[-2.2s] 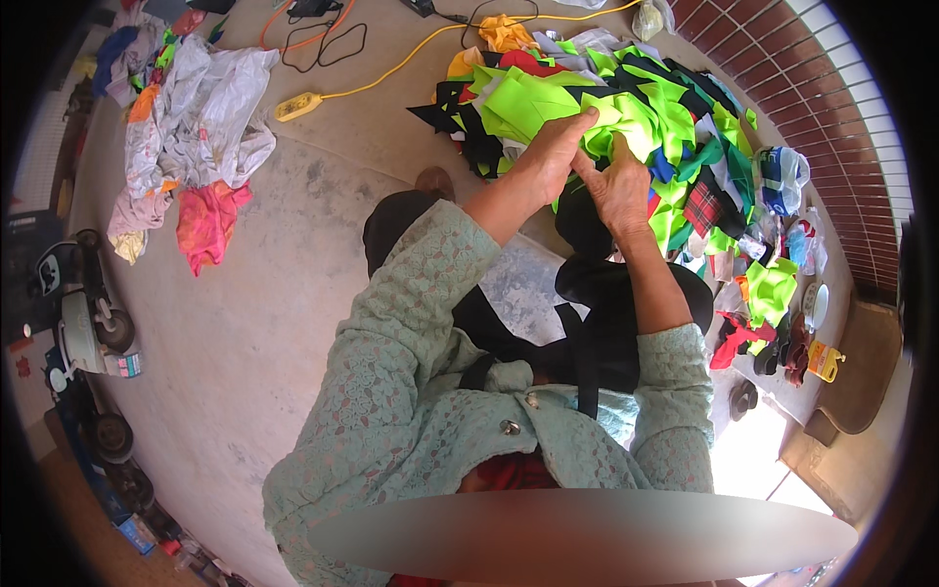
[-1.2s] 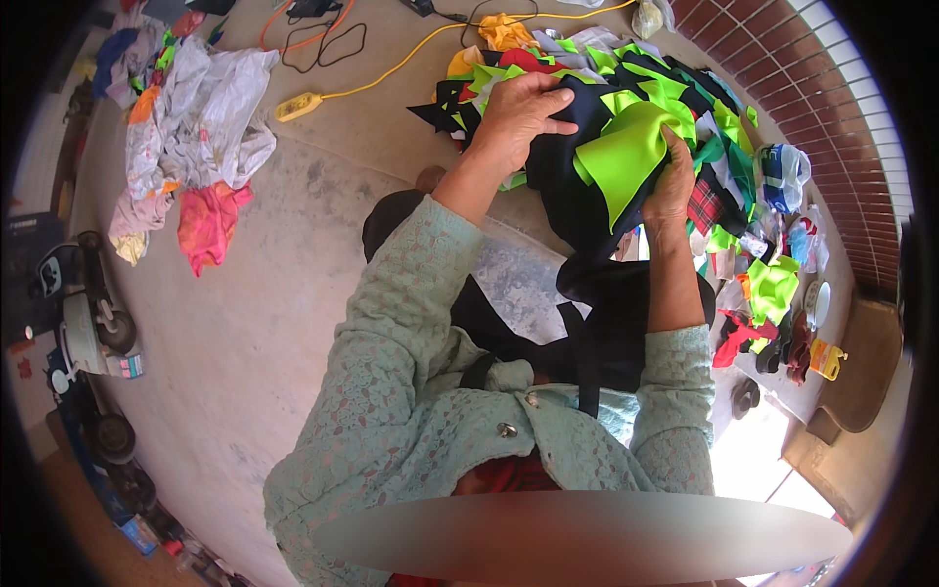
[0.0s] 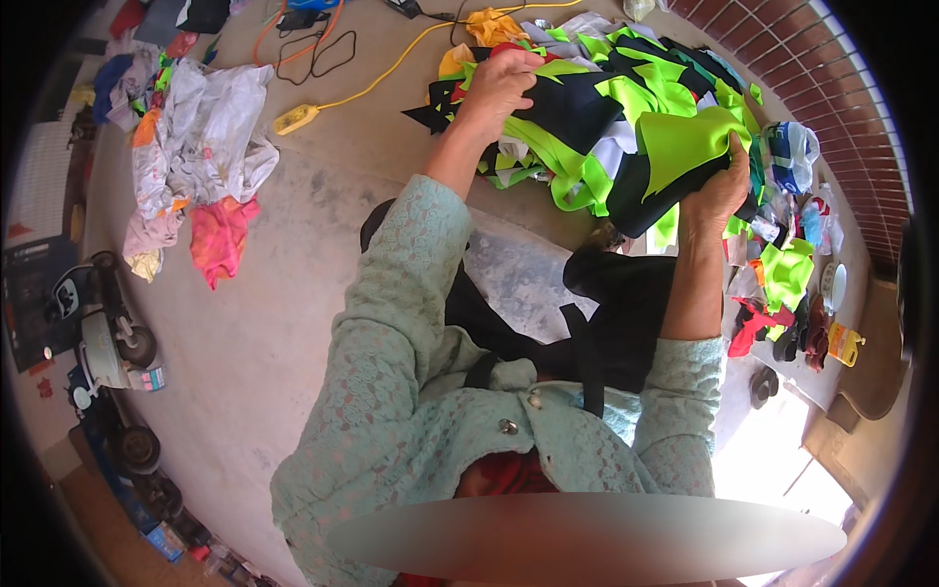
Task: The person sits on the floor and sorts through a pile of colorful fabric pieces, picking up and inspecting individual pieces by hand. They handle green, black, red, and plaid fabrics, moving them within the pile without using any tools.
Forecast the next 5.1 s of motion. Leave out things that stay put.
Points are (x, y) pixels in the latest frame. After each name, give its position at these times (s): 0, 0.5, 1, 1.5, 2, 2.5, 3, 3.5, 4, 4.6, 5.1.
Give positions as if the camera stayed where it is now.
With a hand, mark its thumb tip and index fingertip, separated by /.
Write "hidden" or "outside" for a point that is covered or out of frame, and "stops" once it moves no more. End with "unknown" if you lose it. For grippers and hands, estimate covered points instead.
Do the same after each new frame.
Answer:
navy fabric piece: (565, 106) (492, 89) (492, 89) (492, 89) (492, 89) (492, 89) (492, 89) (492, 89) (492, 89) hidden hidden
neon green fabric piece: (687, 144) (641, 135) (590, 125) (560, 100) (559, 101) (570, 108) (533, 90) (564, 139) (502, 109) hidden hidden
black fabric piece: (648, 198) (609, 221) (617, 221) (593, 199) (607, 202) (588, 217) (608, 207) (606, 186) (592, 188) (554, 95) (550, 99)
left hand: (538, 73)/(540, 65) (584, 106)/(595, 137) (564, 105)/(565, 77) (531, 86)/(530, 54) (531, 85)/(531, 57) (535, 87)/(532, 56) (500, 64)/(499, 45) (574, 131)/(579, 124) (604, 177)/(626, 140) (523, 75)/(491, 55) (597, 132)/(595, 128)
right hand: (734, 137)/(720, 122) (699, 128)/(671, 110) (650, 118)/(628, 113) (616, 126)/(605, 110) (636, 125)/(612, 118) (670, 126)/(611, 120) (671, 116)/(628, 104) (662, 116)/(629, 113) (643, 118)/(624, 109) (607, 149)/(609, 132) (767, 143)/(766, 129)

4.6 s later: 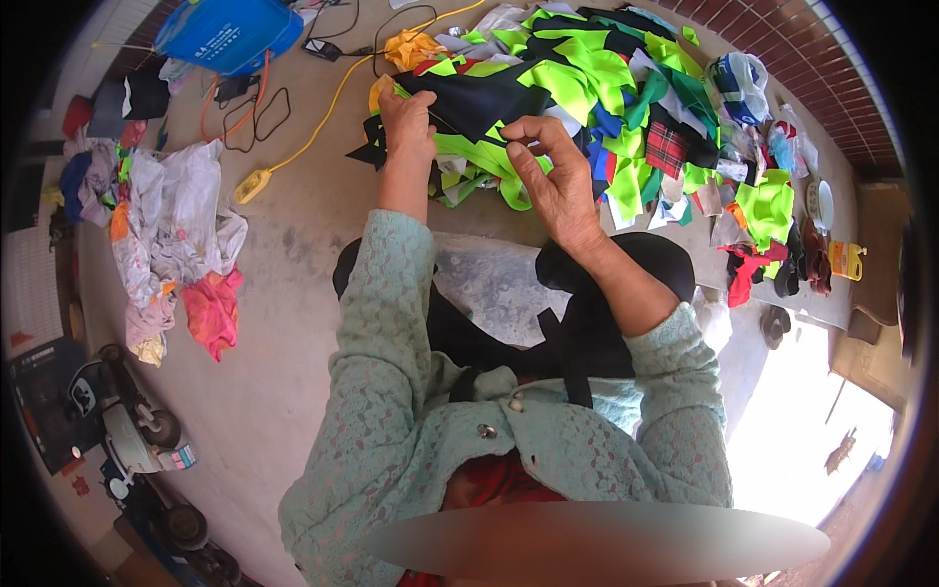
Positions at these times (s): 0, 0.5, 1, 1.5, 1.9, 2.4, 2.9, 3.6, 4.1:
bunch of neon green, navy and red fabric scraps: (590, 70) (590, 70) (590, 70) (584, 64) (587, 60) (627, 50) (664, 55) (470, 134) (485, 131)
left hand: (433, 96)/(401, 84) (510, 133)/(511, 128) (506, 131)/(513, 122) (497, 157)/(504, 146) (507, 157)/(511, 144) (511, 157)/(513, 147) (512, 147)/(510, 137) (469, 130)/(472, 85) (465, 153)/(469, 108)
right hand: (515, 150)/(513, 133) (687, 87)/(683, 72) (614, 89)/(626, 81) (582, 96)/(601, 77) (607, 53)/(617, 46) (662, 45)/(668, 43) (725, 29)/(713, 22) (543, 88)/(523, 79) (518, 105)/(521, 76)

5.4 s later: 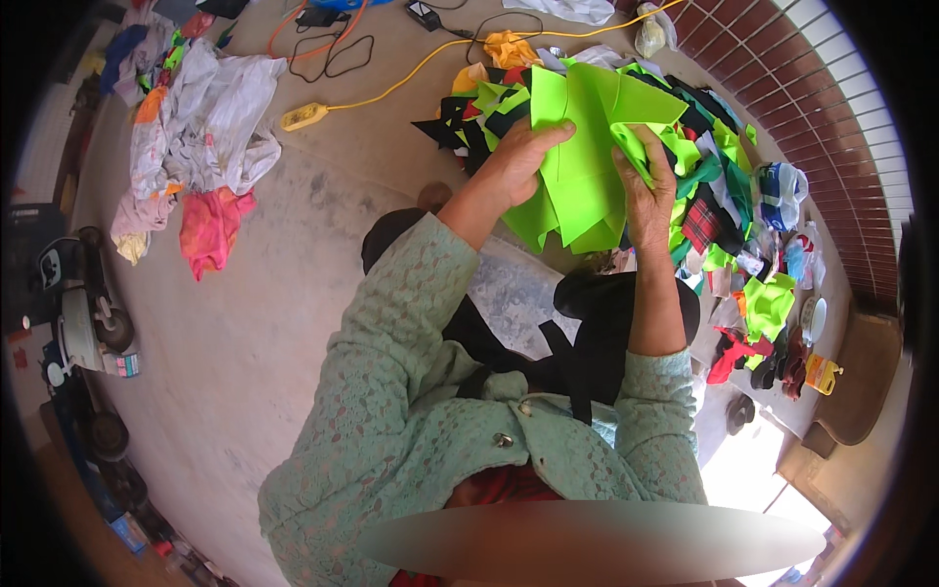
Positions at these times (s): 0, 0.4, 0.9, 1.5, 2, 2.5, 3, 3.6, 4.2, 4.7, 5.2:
bunch of neon green, navy and red fabric scraps: (587, 154) (561, 158) (587, 146) (613, 139) (593, 140) (559, 156) (559, 158) (588, 156) (614, 148) (616, 150) (611, 142)
left hand: (572, 127)/(576, 112) (545, 94)/(576, 99) (569, 157)/(573, 111) (552, 146)/(564, 103) (553, 139)/(561, 103) (553, 131)/(556, 102) (545, 103)/(560, 96) (540, 104)/(556, 105) (515, 85)/(539, 81) (499, 78)/(523, 73) (530, 95)/(553, 93)
right hand: (613, 153)/(628, 118) (552, 178)/(583, 128) (633, 141)/(609, 134) (700, 147)/(677, 125) (656, 141)/(634, 133) (581, 188)/(581, 137) (570, 193)/(581, 135) (601, 157)/(589, 150) (692, 168)/(680, 147) (707, 169)/(695, 148) (697, 159)/(681, 137)

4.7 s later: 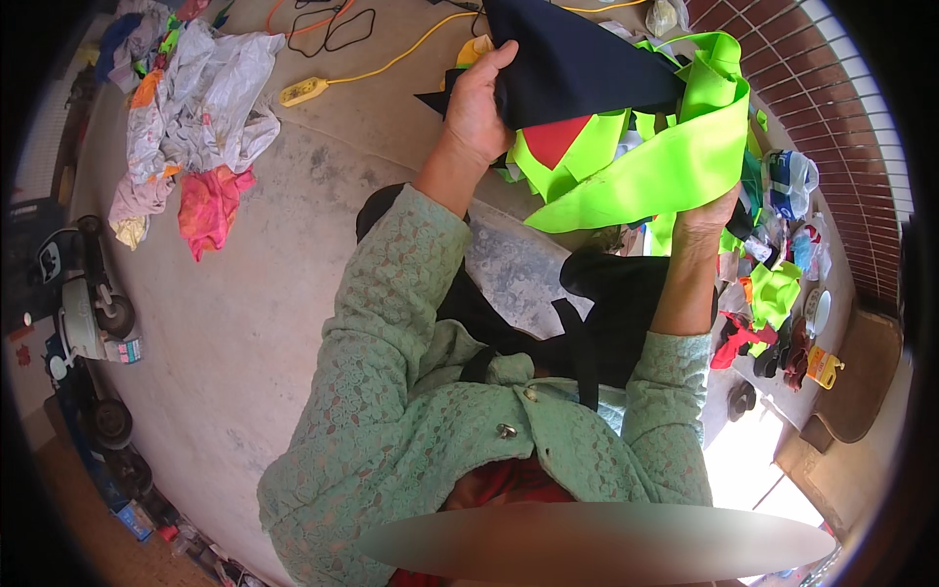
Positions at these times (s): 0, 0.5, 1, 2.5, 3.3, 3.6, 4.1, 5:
bunch of neon green, navy and red fabric scraps: (631, 125) (625, 117) (599, 121) (630, 142) (602, 127) (606, 123) (607, 123) (615, 136)
left hand: (509, 45)/(534, 41) (542, 63)/(565, 63) (560, 78)/(573, 76) (582, 163)/(602, 102) (584, 129)/(591, 75) (575, 119)/(594, 71) (578, 129)/(597, 76) (591, 116)/(610, 99)
right hand: (723, 151)/(710, 128) (713, 139)/(697, 116) (620, 157)/(615, 142) (705, 132)/(686, 106) (643, 136)/(636, 134) (635, 146)/(629, 138) (600, 151)/(609, 126) (648, 124)/(639, 113)

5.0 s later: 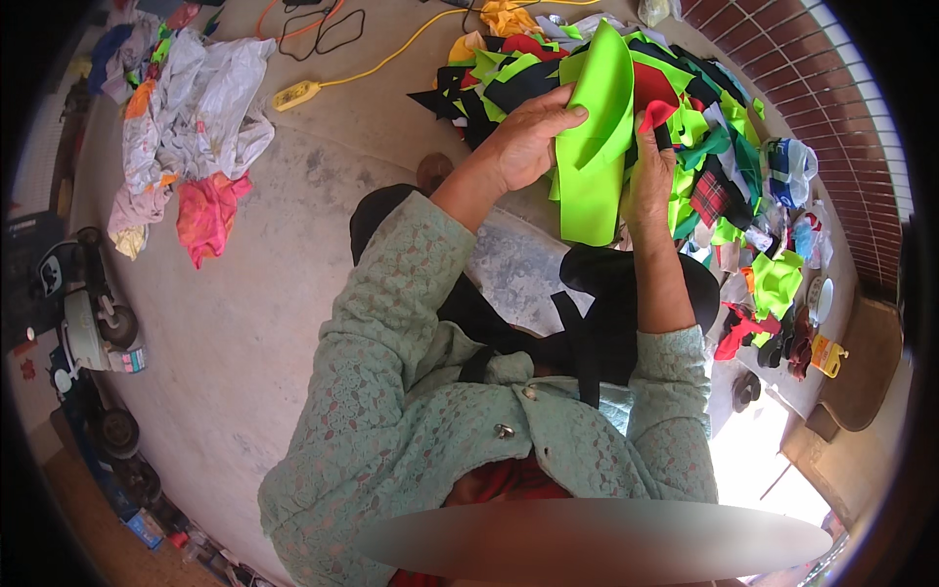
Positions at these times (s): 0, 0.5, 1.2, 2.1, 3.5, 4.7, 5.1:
bunch of neon green, navy and red fabric scraps: (610, 129) (608, 125) (609, 126) (615, 130) (571, 104) stops
left hand: (584, 110)/(603, 92) (575, 99)/(591, 88) (574, 104)/(585, 98) (613, 155)/(611, 115) (398, 69)/(395, 60) (538, 216)/(518, 200) (616, 244)/(589, 230)
right hand: (643, 116)/(633, 105) (664, 116)/(640, 100) (667, 130)/(647, 111) (619, 138)/(625, 122) (698, 271)/(705, 256) (709, 266)/(711, 250) (721, 304)/(723, 289)

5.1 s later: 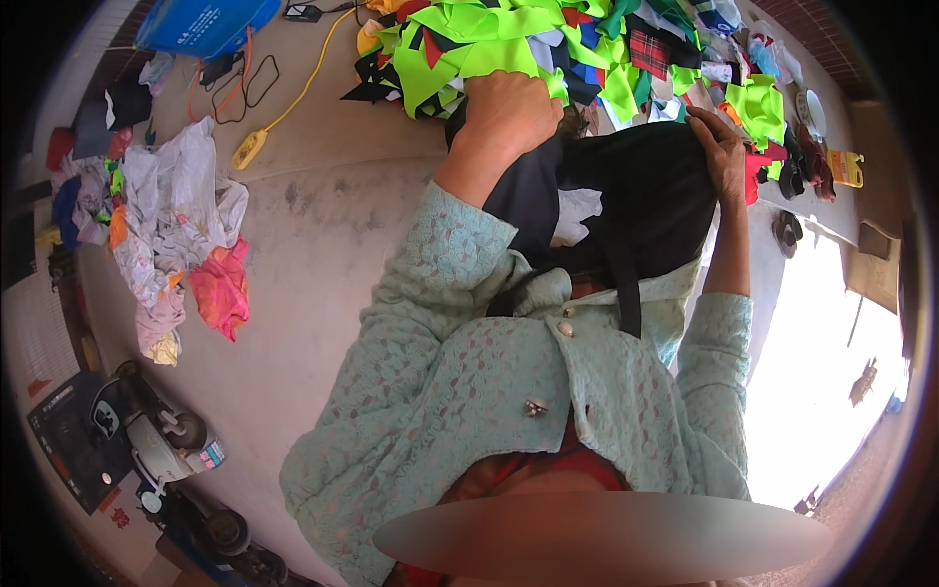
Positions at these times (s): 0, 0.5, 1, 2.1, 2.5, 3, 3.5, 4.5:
left hand: (554, 104)/(525, 107) (603, 112)/(575, 109) (593, 107)/(565, 110) (630, 116)/(607, 110) (656, 128)/(636, 120) (683, 141)/(657, 137) (676, 128)/(654, 127) (608, 98)/(613, 78)
right hand: (695, 120)/(692, 109) (723, 159)/(723, 148) (708, 174)/(712, 169) (717, 175)/(715, 174) (715, 176)/(714, 175) (724, 189)/(724, 186) (704, 151)/(696, 154) (638, 183)/(642, 183)

